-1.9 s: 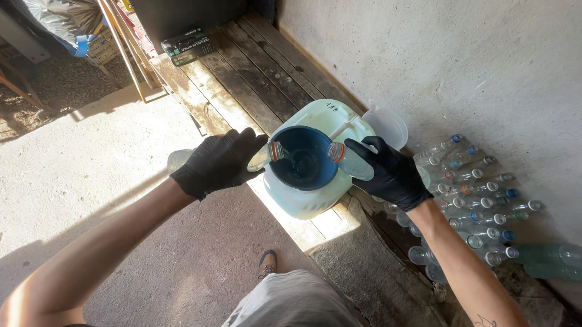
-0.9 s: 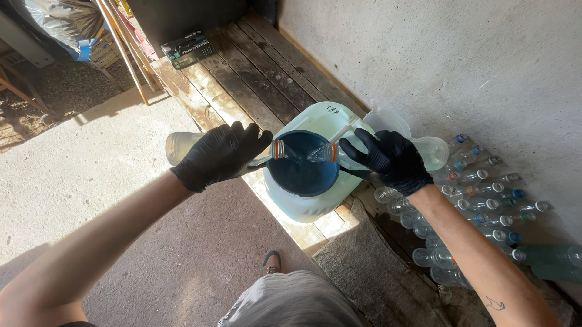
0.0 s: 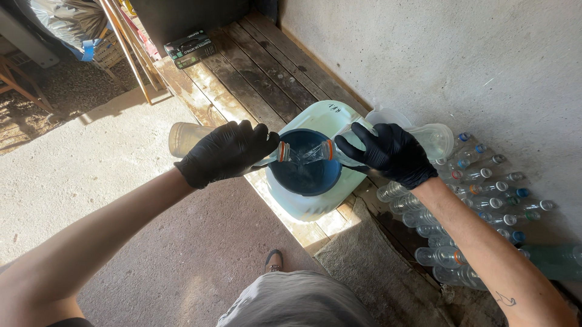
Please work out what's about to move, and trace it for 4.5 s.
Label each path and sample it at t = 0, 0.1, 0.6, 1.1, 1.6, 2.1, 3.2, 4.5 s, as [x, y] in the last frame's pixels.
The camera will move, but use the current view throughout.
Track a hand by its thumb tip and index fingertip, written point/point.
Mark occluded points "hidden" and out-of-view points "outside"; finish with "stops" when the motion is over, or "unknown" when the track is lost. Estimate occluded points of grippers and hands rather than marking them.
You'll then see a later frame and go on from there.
small clear bottle with orange neck ring: [227, 146] [227, 146] [229, 144] [229, 144] [229, 142] [233, 139] [224, 146] [410, 225]
large clear bottle with orange neck ring: [391, 147] [391, 147] [392, 146] [391, 147] [392, 146] [389, 144] [391, 136] [432, 240]
left hand: [264, 160]/[271, 140] [266, 160]/[271, 141] [267, 156]/[271, 145] [266, 158]/[266, 145] [266, 148]/[265, 145] [264, 143]/[267, 146] [254, 147]/[263, 150] [421, 238]/[422, 212]
right hand: [348, 155]/[340, 139] [347, 156]/[339, 141] [347, 157]/[336, 140] [351, 155]/[335, 140] [353, 151]/[331, 141] [347, 151]/[322, 142] [359, 139]/[329, 141] [443, 246]/[467, 232]

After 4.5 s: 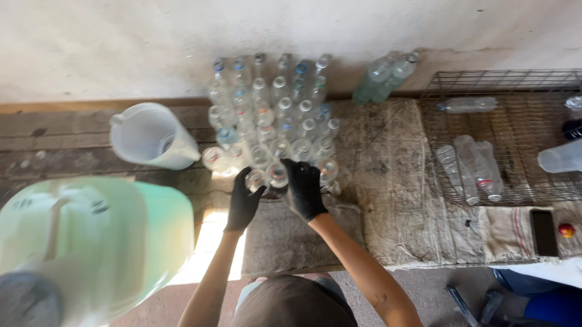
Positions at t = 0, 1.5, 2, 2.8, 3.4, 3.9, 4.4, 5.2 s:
tall yellowish ribbed plastic bottle: [373, 80] [393, 136] outside outside outside outside outside outside
tall clear bottle with black neck ring: [395, 76] [437, 132] [312, 263] [14, 320] [8, 316] outside outside outside
left hand: [266, 188]/[247, 167] [401, 145]/[376, 120] [230, 316]/[180, 314] outside outside outside outside outside
right hand: [281, 180]/[279, 158] [402, 143]/[435, 123] [313, 234]/[321, 219] [92, 272]/[12, 275] [88, 267]/[9, 271] [80, 272]/outside [84, 267]/outside [91, 267]/outside

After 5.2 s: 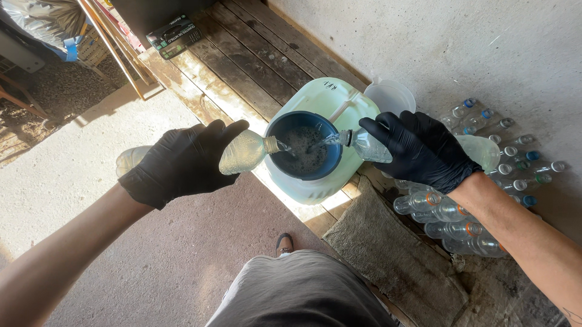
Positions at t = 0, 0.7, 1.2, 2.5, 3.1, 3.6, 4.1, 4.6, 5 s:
right hand: [374, 160]/[356, 120] [376, 161]/[359, 120] [376, 161]/[358, 120] [380, 161]/[357, 123] [384, 143]/[357, 124] [388, 139]/[355, 128] [389, 141]/[356, 126] [378, 153]/[355, 122] [382, 142]/[353, 124]

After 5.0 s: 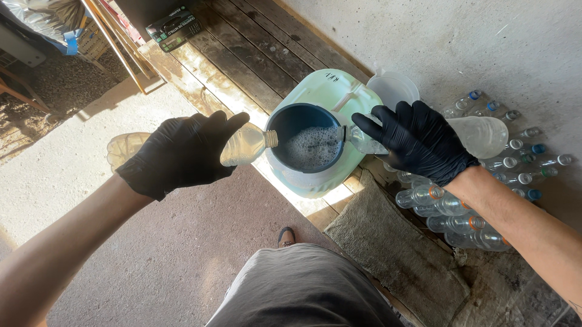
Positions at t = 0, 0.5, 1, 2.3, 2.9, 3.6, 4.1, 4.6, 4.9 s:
tall yellowish ribbed plastic bottle: [191, 147] [192, 145] [195, 142] [202, 138] [344, 239] [390, 165] [394, 167] [405, 167] [405, 167]
tall clear bottle with black neck ring: [425, 137] [425, 131] [425, 120] [428, 117] [414, 224] [419, 183] [432, 176] [422, 180] [422, 180]
left hand: [229, 171]/[242, 117] [218, 152]/[253, 109] [220, 142]/[258, 107] [219, 116]/[283, 106] [353, 257]/[338, 217] [393, 176]/[392, 148] [388, 180]/[380, 144] [287, 189]/[295, 177] [269, 167]/[280, 160]
right hand: [384, 134]/[355, 115] [392, 127]/[348, 117] [389, 116]/[338, 111] [399, 112]/[336, 109] [387, 230]/[415, 209] [398, 185]/[421, 171] [412, 184]/[444, 167] [358, 212]/[365, 197] [339, 220]/[341, 207]

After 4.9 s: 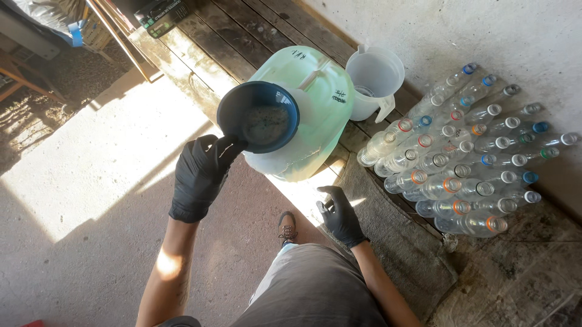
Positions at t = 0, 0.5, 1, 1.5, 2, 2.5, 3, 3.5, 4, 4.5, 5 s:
blue plastic funnel: [257, 117] [251, 112] [247, 110] [222, 108] [246, 130] [216, 122] [165, 141] [156, 157] [156, 174] [145, 191] [128, 194]
left hand: [229, 149]/[237, 141] [231, 149]/[236, 141] [232, 149]/[236, 139] [207, 151]/[216, 146] [225, 187]/[237, 173] [204, 177]/[216, 168] [171, 188]/[172, 183] [163, 201]/[164, 197] [163, 215]/[162, 213] [155, 233]/[154, 229] [145, 232]/[143, 225]
right hand: [317, 203]/[319, 190] [320, 207]/[319, 197] [319, 211]/[318, 203] [306, 207]/[317, 180] [256, 155]/[272, 118] [251, 136]/[264, 126] [284, 86]/[280, 73] [268, 116]/[257, 107] [227, 175]/[229, 152] [233, 186]/[231, 163] [209, 170]/[213, 156]

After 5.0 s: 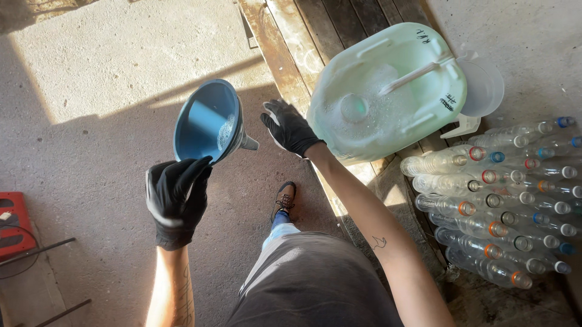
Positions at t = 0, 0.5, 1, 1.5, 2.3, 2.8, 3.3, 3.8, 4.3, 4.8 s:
blue plastic funnel: [211, 124] [221, 114] [252, 117] [248, 97] [262, 107] [253, 139] [241, 181] [238, 146] [251, 149] [239, 153]
left hand: [205, 167]/[209, 161] [219, 150]/[221, 146] [247, 157]/[248, 152] [252, 130]/[252, 128] [254, 119]/[252, 117] [240, 153]/[237, 151] [234, 195]/[231, 194] [227, 151]/[225, 148] [235, 150]/[235, 148] [225, 156]/[224, 154]
right hand: [259, 119]/[265, 105] [275, 107]/[278, 91] [289, 103]/[285, 87] [288, 118]/[282, 98] [304, 195]/[305, 192] [338, 222]/[340, 221] [341, 281]/[342, 275] [334, 241]/[334, 233] [307, 169]/[319, 161] [289, 147]/[297, 137]

